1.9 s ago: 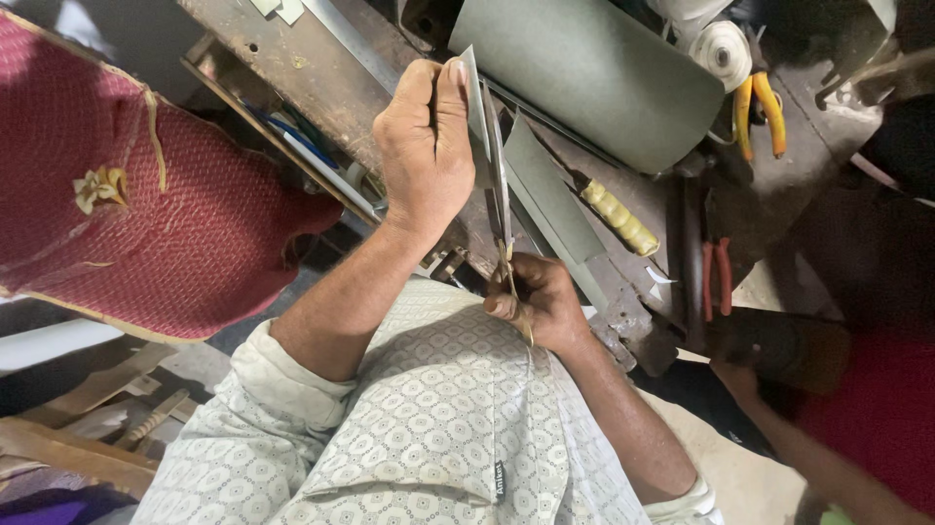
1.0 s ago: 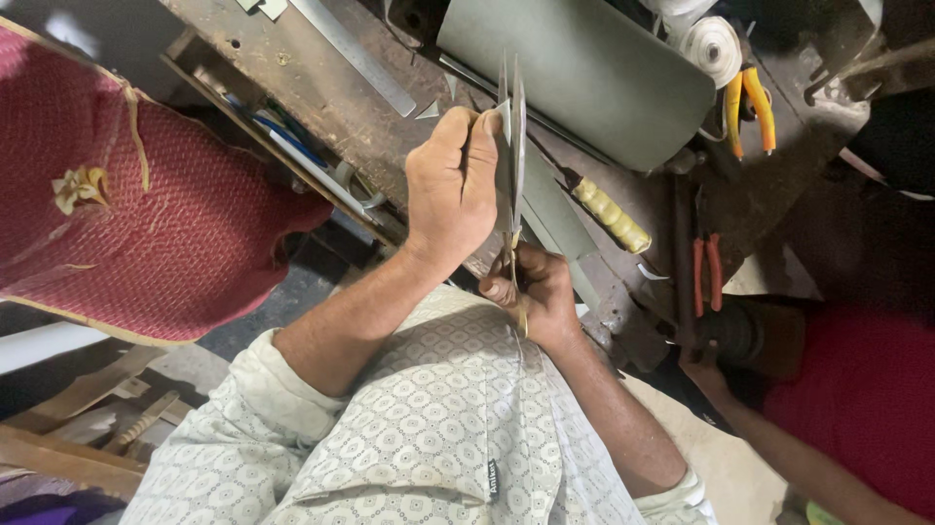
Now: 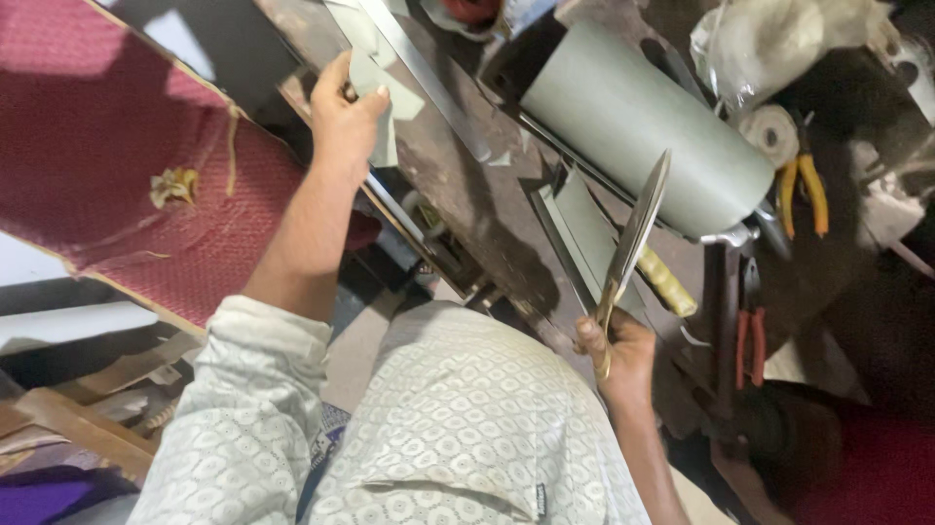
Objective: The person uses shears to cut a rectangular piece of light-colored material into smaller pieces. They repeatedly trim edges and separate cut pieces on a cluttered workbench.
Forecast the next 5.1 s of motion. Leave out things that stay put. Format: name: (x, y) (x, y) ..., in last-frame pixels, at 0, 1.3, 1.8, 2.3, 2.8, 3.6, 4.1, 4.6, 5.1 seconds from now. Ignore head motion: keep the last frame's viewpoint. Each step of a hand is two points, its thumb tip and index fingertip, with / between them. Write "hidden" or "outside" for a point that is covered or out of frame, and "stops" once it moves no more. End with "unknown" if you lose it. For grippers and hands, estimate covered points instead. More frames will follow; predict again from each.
large brass-handled shears: (621, 270) (491, 200) stops
trimmed grey-green sheet piece: (374, 114) (288, 5) (304, 37) hidden hidden hidden hidden hidden hidden
small curved grey-green template piece: hidden hidden outside outside outside (431, 183) (448, 234) (505, 233) (446, 178)
rectangular grey-green sheet strip: (589, 230) (589, 230) (589, 230) (589, 230) (589, 230) (589, 230) (562, 183) (530, 201) (472, 223)
left hand: (393, 73)/(360, 24) outside outside outside outside (432, 176)/(434, 172) (452, 224)/(454, 220) (496, 237)/(495, 223) (450, 187)/(427, 179)
right hand: (580, 326)/(584, 327) (519, 271)/(538, 251) (531, 274)/(543, 256) (537, 278)/(548, 255) (552, 276)/(572, 260) (590, 229)/(602, 222) (567, 219)/(594, 197) (558, 255)/(569, 245) (480, 251)/(482, 235)

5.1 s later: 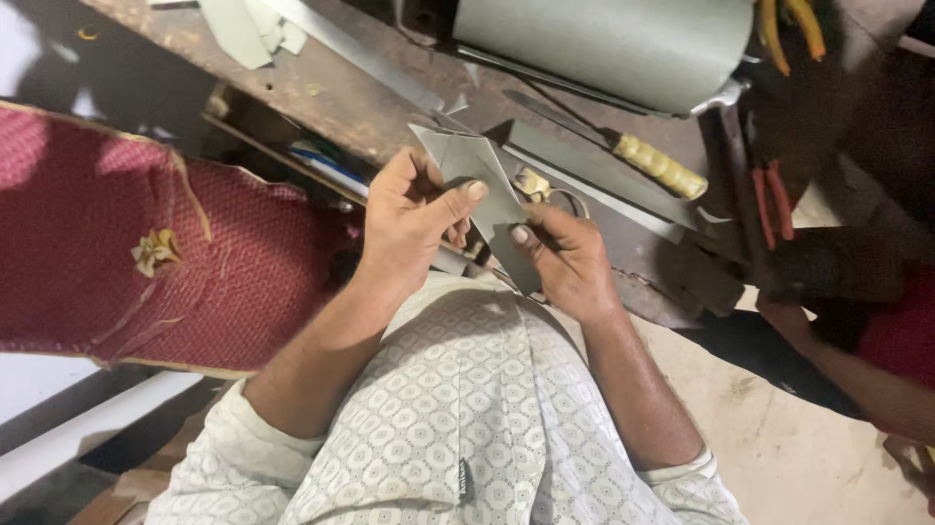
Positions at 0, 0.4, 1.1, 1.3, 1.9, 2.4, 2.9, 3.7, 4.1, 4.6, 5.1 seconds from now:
small curved grey-green template piece: (467, 178) (427, 169) (418, 179) (439, 159) (453, 198) (430, 194) (435, 201) (443, 207) (452, 207) (443, 217) (437, 211)
rectangular grey-green sheet strip: (489, 201) (423, 188) (402, 199) (425, 189) (460, 221) (454, 233) (453, 252) (451, 236) (459, 238) (458, 240) (456, 246)
left hand: (475, 186)/(448, 185) (423, 180)/(409, 186) (424, 183)/(410, 197) (442, 186)/(430, 195) (461, 185)/(458, 176) (420, 190)/(429, 133) (441, 211)/(439, 162) (439, 222)/(433, 156) (449, 218)/(459, 180) (447, 219)/(450, 203) (438, 204)/(447, 210)
right hand: (518, 233)/(513, 216) (482, 219)/(485, 205) (462, 234)/(464, 209) (474, 247)/(475, 225) (483, 242)/(484, 218) (481, 232)/(474, 223) (472, 244)/(466, 224) (481, 231)/(475, 202) (482, 226)/(477, 196) (484, 227)/(487, 209) (481, 228)/(479, 219)

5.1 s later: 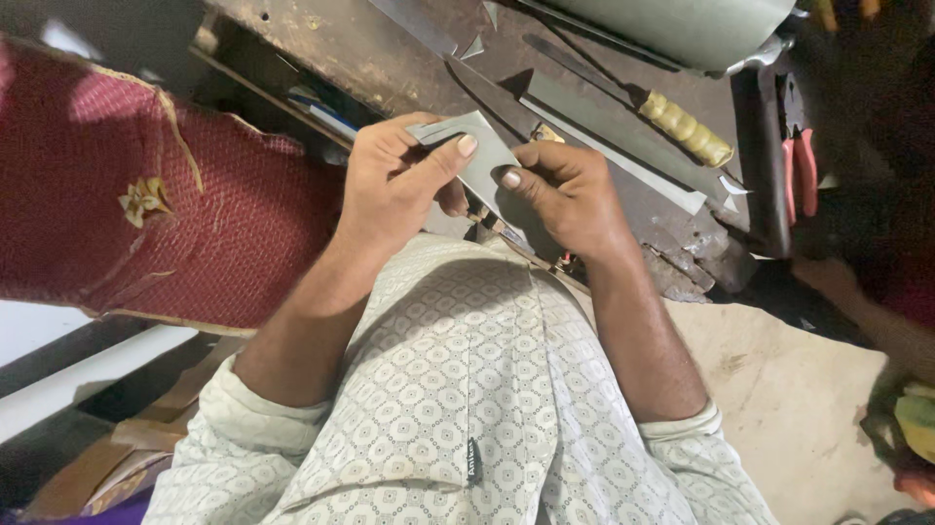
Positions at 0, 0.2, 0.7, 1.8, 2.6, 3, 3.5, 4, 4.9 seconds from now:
small curved grey-green template piece: (465, 150) (465, 150) (461, 143) (400, 118) (382, 136) (449, 158) (441, 154) (442, 157) (290, 102)
rectangular grey-green sheet strip: (492, 178) (493, 182) (493, 181) (471, 142) (443, 167) (485, 195) (479, 191) (478, 194) (374, 116)
left hand: (467, 142)/(474, 151) (467, 139)/(471, 153) (466, 131)/(475, 137) (428, 120)/(430, 125) (405, 140)/(408, 141) (470, 176)/(476, 178) (465, 171)/(474, 176) (459, 172)/(471, 177) (304, 89)/(306, 98)
right hand: (504, 176)/(501, 168) (502, 180)/(502, 181) (497, 182)/(499, 174) (572, 237)/(585, 222) (539, 196)/(548, 181) (500, 190)/(498, 184) (500, 189)/(504, 188) (496, 188)/(501, 189) (515, 212)/(525, 182)

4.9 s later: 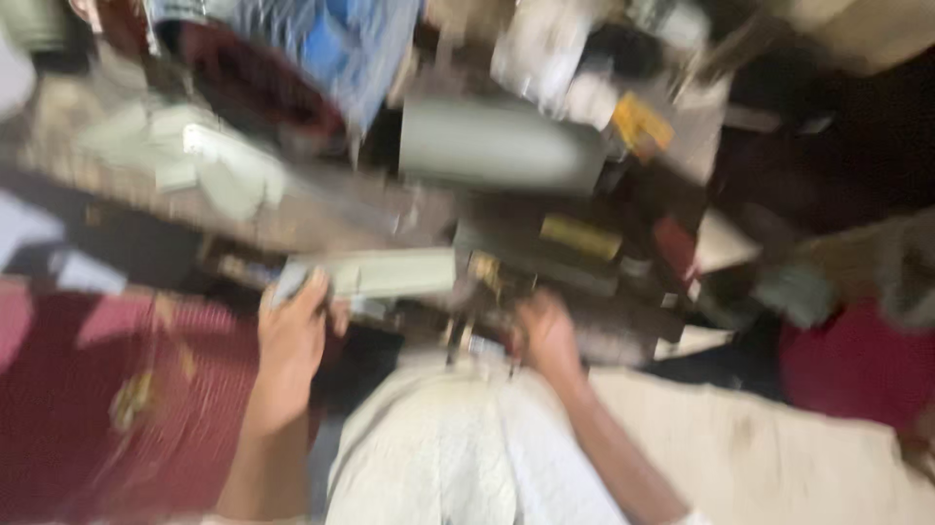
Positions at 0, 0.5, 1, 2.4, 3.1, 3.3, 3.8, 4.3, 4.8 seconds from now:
large brass-handled shears: (475, 265) (475, 265) (487, 278) (441, 251) (449, 257) (449, 257) (452, 252) (452, 255) (449, 266)
small curved grey-green template piece: (311, 277) (335, 288) (342, 281) (396, 227) (405, 231) (403, 231) (404, 230) (403, 234) (397, 252)
rectangular grey-green sheet strip: (377, 273) (394, 288) (401, 280) (454, 206) (462, 211) (464, 211) (466, 214) (457, 217) (415, 251)
left hand: (321, 265)/(323, 272) (345, 281)/(356, 287) (349, 275)/(359, 280) (403, 221)/(412, 219) (411, 226)/(420, 224) (411, 226)/(419, 224) (414, 228)/(424, 227) (410, 228)/(419, 233) (409, 250)/(414, 253)
right hand: (503, 323)/(505, 296) (516, 303)/(510, 280) (520, 324)/(523, 297) (463, 339)/(464, 331) (467, 337)/(465, 324) (466, 335)/(468, 330) (466, 336)/(468, 330) (461, 337)/(467, 346) (479, 344)/(471, 342)

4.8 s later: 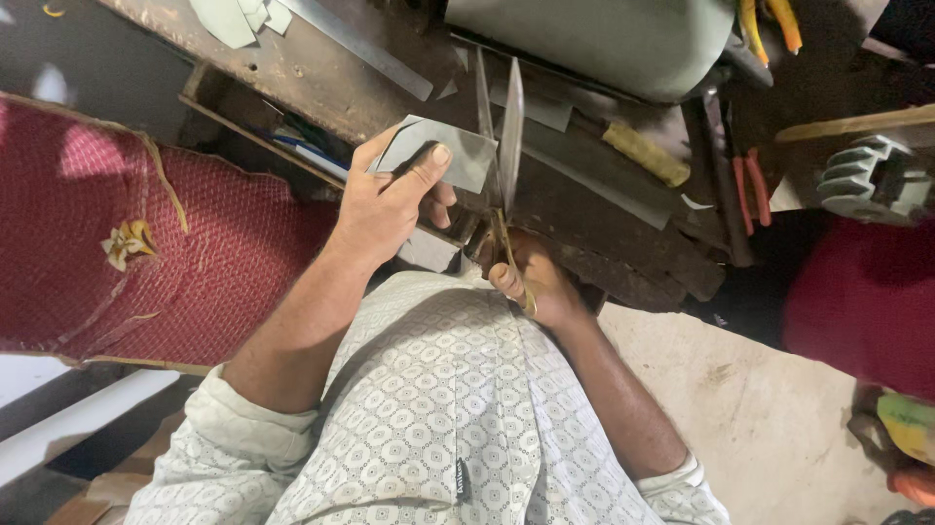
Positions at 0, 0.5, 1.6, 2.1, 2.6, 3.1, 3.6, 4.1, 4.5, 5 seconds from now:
large brass-handled shears: (501, 193) (495, 204) (489, 209) (483, 214) (484, 214) (491, 220) (495, 223) (496, 227) (495, 223) (504, 214)
small curved grey-green template piece: (428, 150) (425, 167) (417, 170) (409, 173) (417, 181) (425, 188) (428, 194) (427, 198) (442, 212) (446, 218)
rectangular grey-green sheet strip: (450, 153) (444, 172) (434, 177) (422, 180) (429, 188) (436, 195) (438, 202) (436, 204) (450, 218) (454, 225)
left hand: (443, 151)/(448, 154) (445, 169)/(452, 170) (438, 174)/(445, 180) (425, 177)/(435, 187) (435, 190)/(442, 195) (442, 200)/(450, 203) (443, 205)/(452, 206) (444, 211)/(455, 210) (456, 216)/(465, 217) (461, 228)/(473, 226)
right hand: (502, 276)/(489, 264) (502, 289)/(485, 263) (492, 297)/(502, 286) (492, 304)/(507, 289) (501, 304)/(505, 290) (511, 309)/(518, 292) (519, 316)/(527, 294) (511, 317)/(532, 299) (512, 315)/(527, 290) (507, 297)/(523, 286)

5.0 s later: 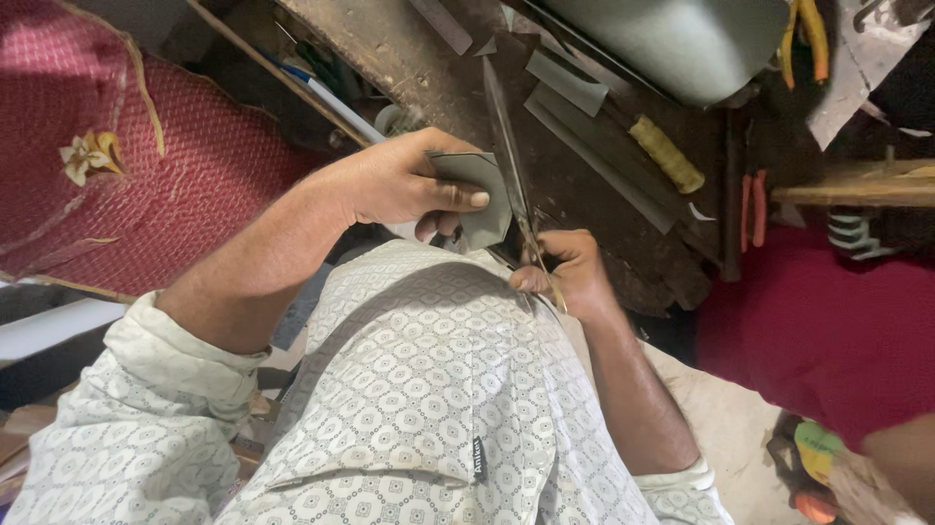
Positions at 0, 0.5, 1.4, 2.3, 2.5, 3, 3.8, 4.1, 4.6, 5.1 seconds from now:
large brass-handled shears: (522, 197) (558, 147) (536, 180) (525, 183) (521, 180) (566, 171) (525, 190) (600, 173) (617, 151) (628, 166)
small curved grey-green template piece: (473, 190) (488, 193) (498, 145) (506, 155) (501, 155) (507, 194) (489, 205) (489, 221) (493, 207) (494, 178)
rectangular grey-green sheet strip: (479, 198) (492, 202) (502, 145) (510, 156) (505, 156) (509, 194) (491, 206) (492, 221) (496, 208) (498, 179)
left hand: (487, 202)/(496, 203) (499, 207)/(503, 208) (499, 129)/(493, 149) (509, 140)/(508, 160) (505, 141)/(493, 163) (518, 184)/(505, 199) (505, 191)/(470, 210) (506, 214)/(472, 219) (486, 223)/(482, 205) (481, 194)/(489, 159)
right hand: (512, 280)/(526, 272) (520, 223)/(518, 218) (522, 285)/(507, 240) (502, 285)/(500, 263) (498, 278)/(507, 274) (550, 271)/(528, 233) (499, 284)/(509, 273) (529, 236)/(532, 224) (549, 220)/(546, 209) (536, 232)/(537, 218)

